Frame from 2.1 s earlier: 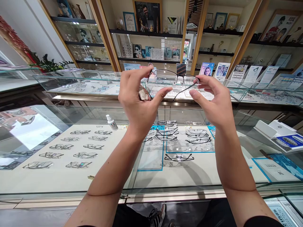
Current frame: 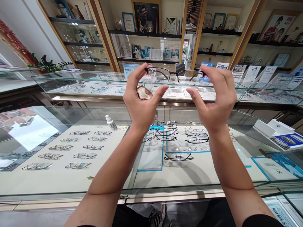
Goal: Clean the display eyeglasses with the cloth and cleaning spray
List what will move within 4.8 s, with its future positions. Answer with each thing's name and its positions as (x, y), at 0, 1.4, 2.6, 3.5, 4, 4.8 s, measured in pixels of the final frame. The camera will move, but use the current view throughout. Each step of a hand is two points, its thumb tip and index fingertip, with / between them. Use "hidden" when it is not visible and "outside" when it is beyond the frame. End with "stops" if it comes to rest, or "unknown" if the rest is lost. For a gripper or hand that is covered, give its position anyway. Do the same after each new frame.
black half-rim eyeglasses: (174, 76) (173, 78) (174, 80) (176, 80) (174, 81) (174, 82)
left hand: (169, 89)/(150, 63) (164, 89)/(143, 66) (167, 91)/(147, 66) (171, 93)/(152, 68) (171, 94)/(150, 66) (172, 96)/(150, 67)
right hand: (188, 93)/(196, 67) (207, 79)/(199, 76) (209, 81)/(199, 78) (208, 77)/(198, 77) (202, 79)/(193, 80) (201, 82)/(195, 83)

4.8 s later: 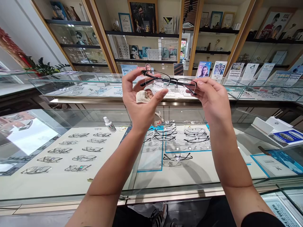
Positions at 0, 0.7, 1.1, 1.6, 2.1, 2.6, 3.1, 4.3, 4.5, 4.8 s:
black half-rim eyeglasses: (170, 83) (170, 84) (170, 83) (171, 83) (177, 99) (167, 125) (186, 119) hidden hidden hidden
cream cleaning cloth: (143, 96) (145, 98) (144, 98) (151, 107) (152, 116) (152, 136) (146, 144) (146, 150) stops
left hand: (168, 96)/(146, 67) (174, 95)/(148, 71) (170, 93)/(146, 70) (163, 89)/(147, 71) (167, 95)/(163, 79) (175, 112)/(172, 113) (167, 118)/(168, 124) (160, 127)/(160, 131) stops
right hand: (197, 81)/(192, 82) (194, 82)/(190, 84) (195, 83)/(191, 84) (200, 80)/(193, 84) (186, 96)/(183, 96) (173, 119)/(171, 120) (188, 117)/(190, 117) (194, 123)/(193, 124) (193, 121)/(192, 124) (193, 120)/(190, 125)

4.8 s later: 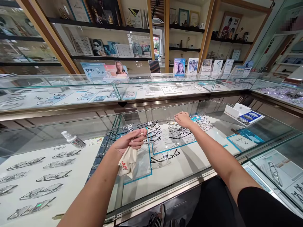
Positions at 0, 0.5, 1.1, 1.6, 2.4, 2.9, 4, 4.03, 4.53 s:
thin metal-frame eyeglasses: (174, 120) (156, 121) (143, 130) (147, 127) (146, 126) (157, 120) (142, 130) (142, 131) (144, 136)
cream cleaning cloth: (128, 161) (127, 163) (133, 160) (138, 157) (137, 157) (138, 157) (136, 159) (136, 158) (131, 151)
left hand: (140, 130)/(142, 136) (148, 130)/(145, 133) (148, 129)/(145, 131) (153, 127)/(149, 131) (152, 126)/(150, 131) (150, 127)/(147, 129) (144, 118)/(150, 122) (143, 118)/(150, 121) (134, 115)/(142, 116)
right hand: (175, 117)/(174, 122) (162, 123)/(158, 118) (154, 135)/(147, 130) (154, 127)/(154, 129) (157, 124)/(158, 126) (165, 116)/(166, 117) (156, 134)/(156, 137) (156, 133)/(157, 136) (157, 133)/(160, 136)

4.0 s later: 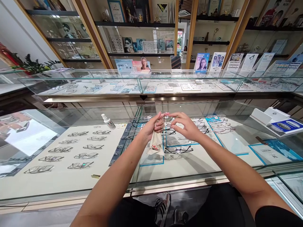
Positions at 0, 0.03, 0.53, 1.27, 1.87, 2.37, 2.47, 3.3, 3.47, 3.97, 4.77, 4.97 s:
thin metal-frame eyeglasses: (168, 117) (168, 118) (170, 121) (188, 107) (187, 108) (185, 107) (183, 108) (170, 121) (171, 121) (176, 116) (177, 115) (177, 113)
cream cleaning cloth: (156, 143) (156, 143) (153, 136) stops
small white spray bottle: (109, 122) (109, 122) (109, 122) (109, 122) (109, 122) (139, 111) (150, 114) (162, 124) (162, 123) (165, 126) (105, 120) (107, 121)
left hand: (163, 111)/(168, 115) (162, 110)/(167, 113) (155, 107)/(161, 108) (137, 108)/(137, 105) (116, 121)/(108, 119) (138, 102)/(142, 107) (141, 101)/(154, 113) (166, 115)/(165, 128) (166, 114)/(165, 128) (174, 123)/(166, 133) (110, 118)/(111, 114) (113, 121)/(109, 119)
right hand: (172, 126)/(172, 129) (172, 126)/(173, 129) (173, 126)/(175, 129) (188, 109)/(190, 110) (187, 110)/(190, 110) (185, 110)/(188, 112) (183, 112)/(185, 114) (172, 124)/(173, 126) (172, 124)/(173, 126) (177, 116)/(178, 119) (179, 116)/(179, 117) (180, 115)/(180, 117)

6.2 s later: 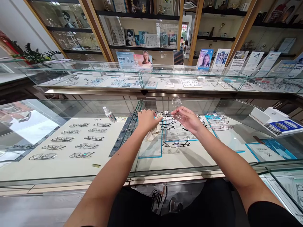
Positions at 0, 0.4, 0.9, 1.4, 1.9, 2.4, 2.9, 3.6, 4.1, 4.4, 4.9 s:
thin metal-frame eyeglasses: (176, 108) (176, 108) (176, 108) (175, 108) (176, 107) (175, 108) (175, 108) (174, 111) (178, 107) (179, 107) (172, 115)
cream cleaning cloth: (154, 128) (152, 123) (160, 111) (160, 112) (159, 110) (160, 120) (164, 117) (170, 121) (172, 120) (168, 116) (165, 117)
left hand: (162, 118)/(156, 119) (153, 112)/(152, 113) (162, 107)/(159, 111) (164, 108)/(166, 112) (157, 103)/(157, 111) (167, 113)/(162, 112) (170, 111)/(166, 109) (165, 108)/(166, 111) (171, 116)/(169, 118) (168, 110)/(165, 112) (166, 111)/(165, 112)
right hand: (179, 110)/(179, 112) (178, 110)/(179, 112) (178, 110)/(178, 112) (178, 110)/(178, 112) (179, 109)/(180, 111) (178, 111)/(178, 113) (176, 111)/(177, 113) (176, 112)/(176, 114) (179, 108)/(180, 110) (180, 107)/(181, 109) (174, 114)/(174, 117)

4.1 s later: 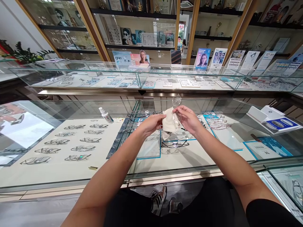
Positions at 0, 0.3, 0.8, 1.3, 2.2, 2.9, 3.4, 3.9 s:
thin metal-frame eyeglasses: (176, 107) (178, 107) (170, 115) stops
cream cleaning cloth: (169, 120) (165, 117) (162, 117) (163, 114) (169, 114) stops
left hand: (169, 116)/(167, 118) (166, 110)/(163, 112) (164, 111)/(163, 112) (164, 110)/(156, 117) (170, 115)/(170, 113) (166, 115)/(168, 114) (172, 122)/(169, 117) (163, 111)/(164, 118)
right hand: (177, 108)/(178, 110) (179, 107)/(179, 109) (172, 114)/(172, 117) (169, 118)/(170, 121) (168, 123)/(166, 119) (169, 120)/(169, 121) stops

